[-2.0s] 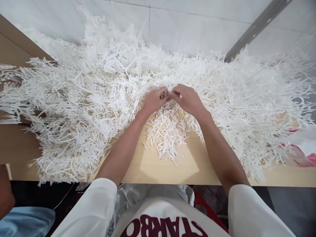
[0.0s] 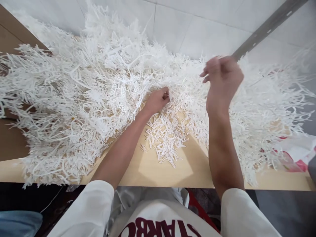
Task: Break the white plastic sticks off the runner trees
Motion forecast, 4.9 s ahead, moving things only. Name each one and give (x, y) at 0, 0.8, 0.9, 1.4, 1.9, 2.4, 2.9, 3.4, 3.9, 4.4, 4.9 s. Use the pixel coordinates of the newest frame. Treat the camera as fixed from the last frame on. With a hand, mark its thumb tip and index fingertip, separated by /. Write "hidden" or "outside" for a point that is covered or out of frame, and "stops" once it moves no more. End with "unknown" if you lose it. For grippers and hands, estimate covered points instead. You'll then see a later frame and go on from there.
white plastic runner tree: (167, 96) (169, 96) (169, 96) (169, 95) (170, 95) (171, 96) (160, 91) (165, 95) (168, 94) (163, 94) (166, 94)
left hand: (168, 98)/(168, 97) (169, 97)/(169, 97) (169, 97)/(168, 98) (170, 95)/(168, 97) (170, 96)/(169, 98) (170, 97)/(170, 98) (161, 92)/(162, 94) (165, 93)/(165, 95) (166, 93)/(166, 95) (164, 92)/(161, 97) (164, 95)/(164, 95)
right hand: (211, 56)/(203, 68) (175, 97)/(179, 102) (175, 98)/(180, 100) (178, 93)/(179, 99) (174, 95)/(175, 98) (174, 99)/(179, 99) (170, 104)/(174, 105) (167, 95)/(169, 98) (171, 96)/(172, 98) (167, 107)/(172, 111) (165, 97)/(171, 100)

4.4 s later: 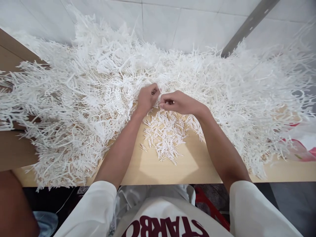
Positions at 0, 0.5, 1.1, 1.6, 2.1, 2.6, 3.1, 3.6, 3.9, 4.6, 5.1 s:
white plastic runner tree: (158, 93) (161, 93) (160, 91) (160, 90) (160, 89) (163, 97) (162, 92) (162, 91) (162, 92) stops
left hand: (159, 91)/(157, 96) (160, 94)/(160, 94) (165, 85)/(155, 94) (165, 85)/(157, 94) (163, 79)/(162, 89) (169, 98)/(167, 98) (169, 92)/(164, 96) (168, 91)/(165, 95) (169, 87)/(165, 92) (172, 93)/(165, 91) (161, 80)/(159, 94)
right hand: (161, 106)/(166, 109) (159, 95)/(166, 98) (170, 77)/(170, 75) (160, 90)/(164, 86) (162, 86)/(167, 88) (175, 72)/(180, 83) (163, 91)/(166, 96) (181, 74)/(180, 78) (163, 92)/(167, 97) (186, 67)/(182, 79) (173, 79)/(175, 79)

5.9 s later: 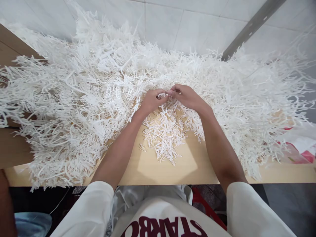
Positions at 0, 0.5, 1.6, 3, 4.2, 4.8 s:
white plastic runner tree: (165, 96) (167, 99) (166, 98) (161, 92) (158, 86) (160, 89)
left hand: (168, 97)/(168, 98) (167, 101)/(165, 103) (164, 84)/(158, 97) (163, 83)/(157, 92) (158, 81)/(161, 84) (167, 90)/(164, 90)
right hand: (168, 93)/(169, 96) (172, 81)/(172, 88) (169, 86)/(169, 93) (167, 97)/(167, 78) (167, 85)/(166, 85) (165, 86)/(167, 89)

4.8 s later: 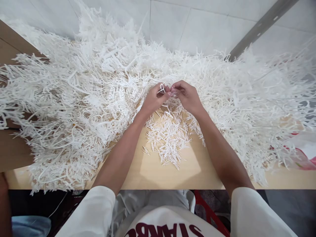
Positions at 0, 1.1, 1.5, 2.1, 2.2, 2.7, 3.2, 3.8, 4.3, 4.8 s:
left hand: (173, 92)/(169, 92) (169, 96)/(170, 93) (170, 98)/(169, 98) (169, 94)/(168, 94) (170, 95)/(168, 94) (172, 92)/(167, 92) (173, 96)/(171, 95) (169, 88)/(167, 88) stops
right hand: (171, 88)/(172, 91) (188, 75)/(188, 76) (172, 95)/(176, 99) (181, 85)/(182, 87) (182, 87)/(183, 85) (179, 93)/(177, 92) (176, 101)/(180, 103) (168, 100)/(170, 96) (168, 97)/(171, 87) (170, 90)/(172, 92)

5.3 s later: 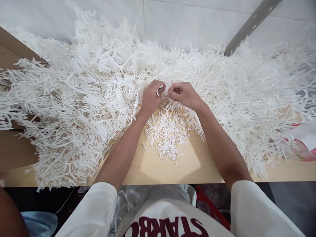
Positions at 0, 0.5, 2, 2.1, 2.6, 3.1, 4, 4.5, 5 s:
white plastic runner tree: (161, 92) (159, 88) (158, 96) (155, 89) (162, 89) (161, 101) (144, 80) (166, 85) (186, 93)
left hand: (164, 86)/(165, 89) (165, 85)/(163, 83) (163, 85)/(159, 90) (163, 83)/(159, 86) (157, 75)/(168, 77) (173, 94)/(173, 86) (134, 57)/(143, 63) (162, 68)/(166, 63) (142, 57)/(159, 66)
right hand: (168, 95)/(172, 98) (165, 87)/(169, 91) (166, 108)/(174, 110) (168, 92)/(176, 99) (170, 83)/(171, 92) (185, 66)/(182, 76) (155, 97)/(163, 98) (172, 79)/(185, 88) (177, 77)/(171, 88)

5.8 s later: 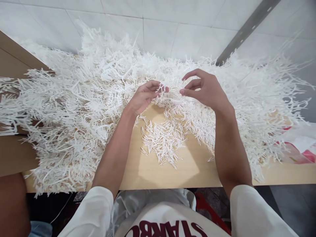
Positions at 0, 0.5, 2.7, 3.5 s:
left hand: (161, 93)/(162, 87) (153, 88)/(153, 80) (165, 91)/(163, 90) (157, 96)/(159, 95)
right hand: (179, 93)/(182, 84) (190, 77)/(190, 77) (209, 60)/(202, 59) (163, 96)/(163, 95)

